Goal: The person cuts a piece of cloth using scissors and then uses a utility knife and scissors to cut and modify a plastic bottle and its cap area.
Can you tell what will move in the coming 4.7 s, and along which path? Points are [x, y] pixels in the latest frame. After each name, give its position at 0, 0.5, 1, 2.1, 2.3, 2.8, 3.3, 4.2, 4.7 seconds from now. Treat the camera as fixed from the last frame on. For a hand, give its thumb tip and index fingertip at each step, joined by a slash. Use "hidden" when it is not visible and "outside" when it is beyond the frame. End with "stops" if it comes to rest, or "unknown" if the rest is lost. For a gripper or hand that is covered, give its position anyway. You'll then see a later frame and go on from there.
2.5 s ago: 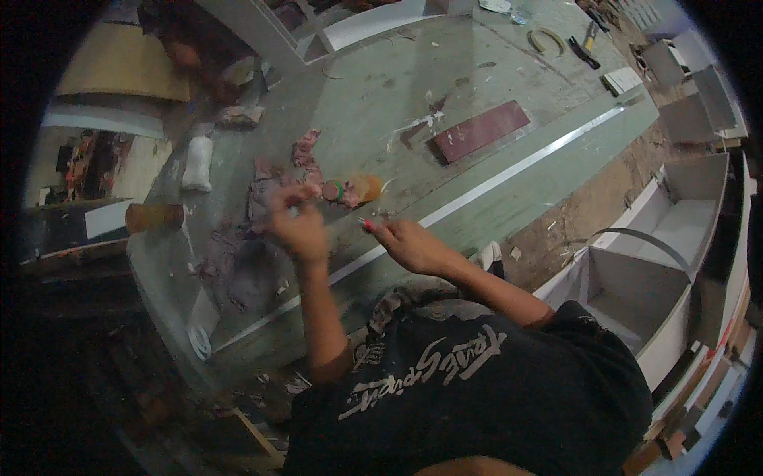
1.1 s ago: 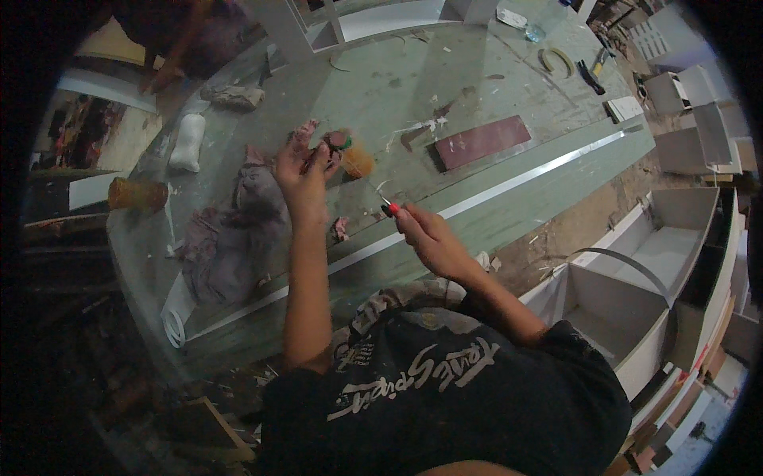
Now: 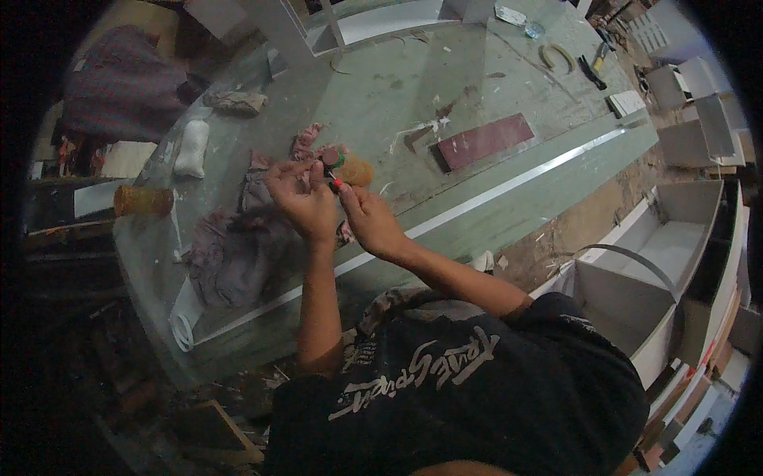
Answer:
red utility knife: [337, 184] [371, 212] [405, 216] [380, 191] [359, 176] [348, 168] [361, 211] [346, 181] [348, 179]
plastic bottle of orange liquid with green ring and cloth top: [351, 168] [337, 150] [344, 154] [351, 161] [360, 160] [356, 154] [350, 162] stops
left hand: [322, 160]/[296, 163] [264, 132]/[245, 129] [349, 148]/[323, 126] [324, 152]/[297, 146] [337, 156]/[310, 146] [333, 152]/[305, 155] [317, 146]/[299, 138] [322, 166]/[303, 156] [323, 168]/[301, 157]
right hand: [343, 186]/[345, 209] [376, 211]/[391, 232] [409, 216]/[421, 235] [390, 193]/[395, 214] [369, 182]/[370, 206] [354, 173]/[352, 187] [363, 208]/[376, 229] [353, 185]/[359, 206] [354, 182]/[359, 200]

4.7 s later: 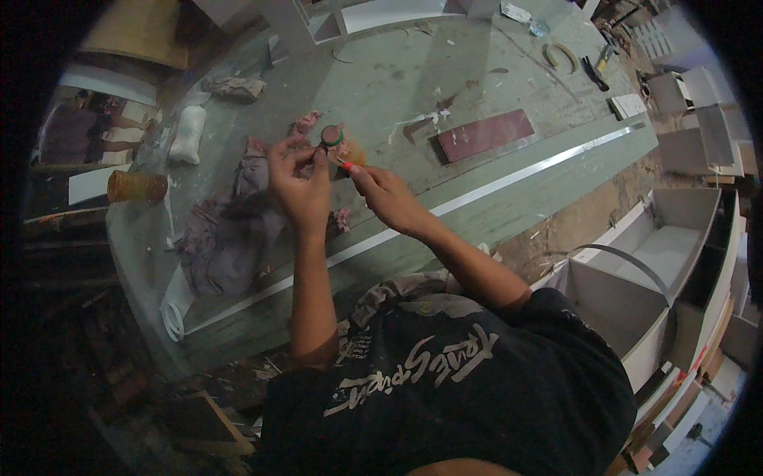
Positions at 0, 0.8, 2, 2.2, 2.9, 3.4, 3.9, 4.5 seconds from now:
red utility knife: [347, 165] [348, 170] [357, 174] [344, 171] [340, 176] [347, 176] [386, 210] [415, 204]
left hand: [322, 153]/[300, 142] [308, 149]/[293, 147] [305, 150]/[291, 148] [303, 153]/[289, 155] [313, 151]/[296, 165] [316, 151]/[300, 159] [260, 152]/[247, 157] [321, 157]/[297, 149]
right hand: [354, 169]/[357, 188] [356, 174]/[365, 195] [364, 177]/[372, 199] [350, 173]/[362, 198] [347, 178]/[357, 201] [355, 177]/[359, 204] [392, 211]/[407, 232] [421, 205]/[418, 222]

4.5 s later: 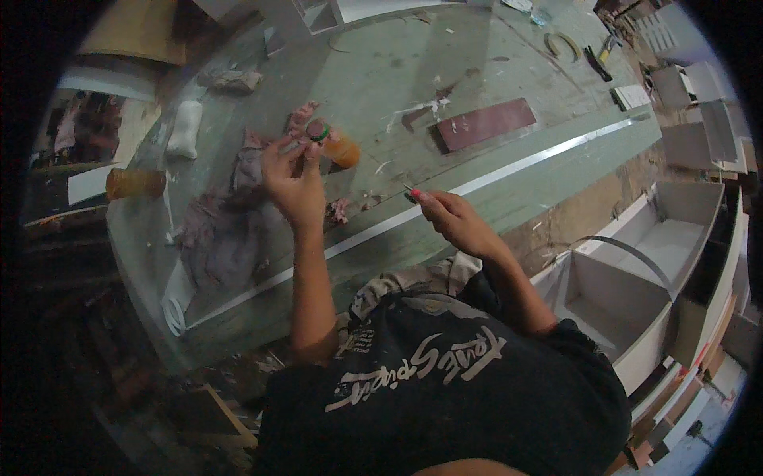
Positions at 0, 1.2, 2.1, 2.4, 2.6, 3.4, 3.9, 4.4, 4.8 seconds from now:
red utility knife: [414, 194] [359, 182] [440, 186] [450, 170] [440, 174] [423, 180] [368, 186] [364, 171] [360, 165]
plastic bottle of orange liquid with green ring and cloth top: [334, 144] [338, 151] [343, 151] [347, 152] [342, 151] [331, 151] [343, 146] [372, 152] [370, 150]
left hand: [317, 147]/[293, 139] [285, 154]/[268, 156] [335, 144]/[341, 114] [336, 140]/[345, 122] [328, 138]/[334, 117] [290, 127]/[283, 123] [307, 149]/[294, 154] [343, 147]/[328, 157] [346, 141]/[327, 150]
right hand: [420, 195]/[418, 212] [367, 184]/[377, 197] [447, 183]/[456, 210] [457, 172]/[459, 197] [448, 174]/[450, 201] [431, 182]/[432, 203] [377, 189]/[387, 210] [371, 176]/[369, 198] [369, 170]/[364, 192]

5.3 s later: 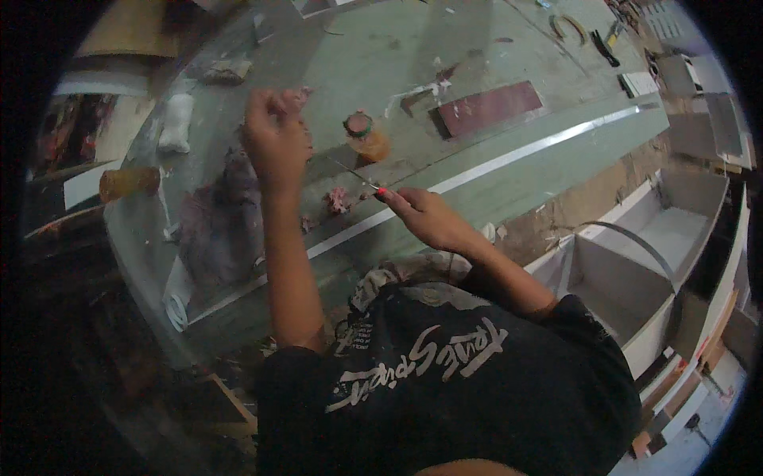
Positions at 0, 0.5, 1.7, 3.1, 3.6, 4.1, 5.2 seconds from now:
red utility knife: [380, 193] [436, 194] [454, 155] [416, 135] [397, 133] [399, 97] [446, 137]
plastic bottle of orange liquid with green ring and cloth top: [366, 137] [370, 141] [357, 143] [347, 191] [359, 176] [381, 152] [401, 142]
left hand: [297, 96]/[283, 93] [348, 128]/[334, 104] [343, 139]/[313, 108] [369, 205]/[299, 179] [369, 183]/[345, 146] [362, 136]/[354, 113] [391, 129]/[372, 111]
right hand: [388, 191]/[401, 212] [443, 194]/[452, 214] [462, 161]/[459, 185] [372, 168]/[367, 172] [371, 153]/[380, 172] [374, 120]/[383, 131] [436, 151]/[432, 162]

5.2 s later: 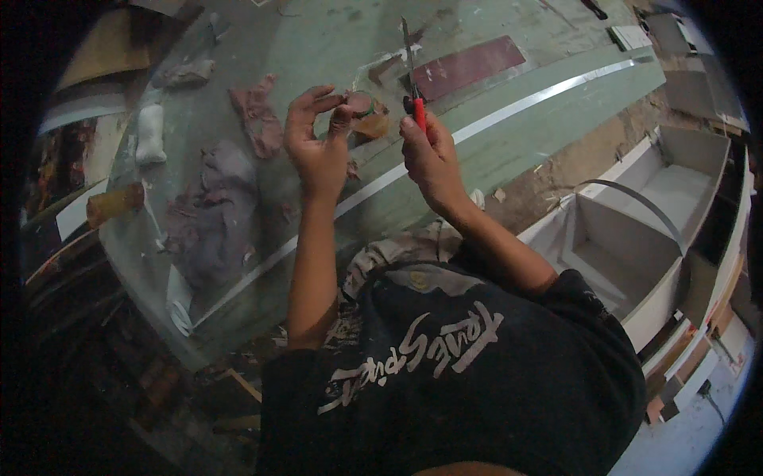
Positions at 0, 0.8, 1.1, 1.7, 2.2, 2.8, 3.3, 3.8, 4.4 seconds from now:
red utility knife: [416, 105] [468, 124] [466, 128] [390, 126] [339, 108] [335, 96] [373, 137] [410, 136] [435, 119]
plastic bottle of orange liquid with green ring and cloth top: [366, 117] [372, 114] [351, 103] [339, 84] [335, 79] [331, 78] [319, 79] [334, 74] [334, 74]
left hand: [352, 104]/[331, 89] [374, 90]/[377, 67] [331, 72]/[328, 51] [304, 82]/[290, 76] [306, 87]/[283, 81] [294, 75]/[288, 76] [286, 73]/[283, 72] [296, 65]/[266, 70] [306, 67]/[293, 43]
right hand: [406, 122]/[404, 134] [453, 134]/[451, 148] [450, 138]/[449, 149] [390, 141]/[383, 161] [350, 113]/[356, 143] [342, 102]/[357, 129] [376, 138]/[392, 157] [418, 136]/[429, 160] [444, 122]/[451, 146]

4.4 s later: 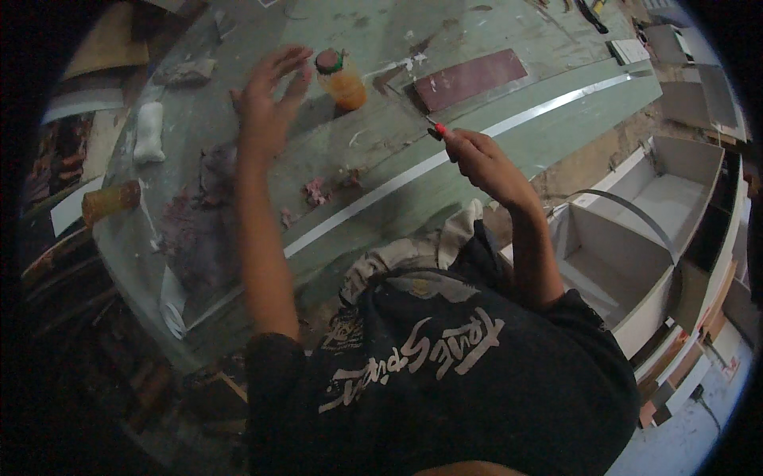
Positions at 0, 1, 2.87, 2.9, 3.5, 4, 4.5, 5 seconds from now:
red utility knife: [439, 130] [442, 125] [396, 134] [397, 132] [322, 103] [320, 102] [323, 99] [362, 152]
plastic bottle of orange liquid with green ring and cloth top: [341, 81] [324, 80] [309, 86] stops
left hand: [314, 72]/[302, 47] [290, 66]/[289, 58] [294, 85]/[261, 81] [294, 85]/[261, 81] [290, 94]/[261, 94] [286, 97]/[265, 99] [278, 98]/[260, 93] [256, 77]/[241, 65]
right hand: [448, 134]/[453, 157] [452, 132]/[453, 155] [403, 135]/[412, 159] [404, 134]/[411, 158] [331, 109]/[341, 126] [330, 100]/[339, 116] [331, 99]/[349, 119] [365, 150]/[380, 159]

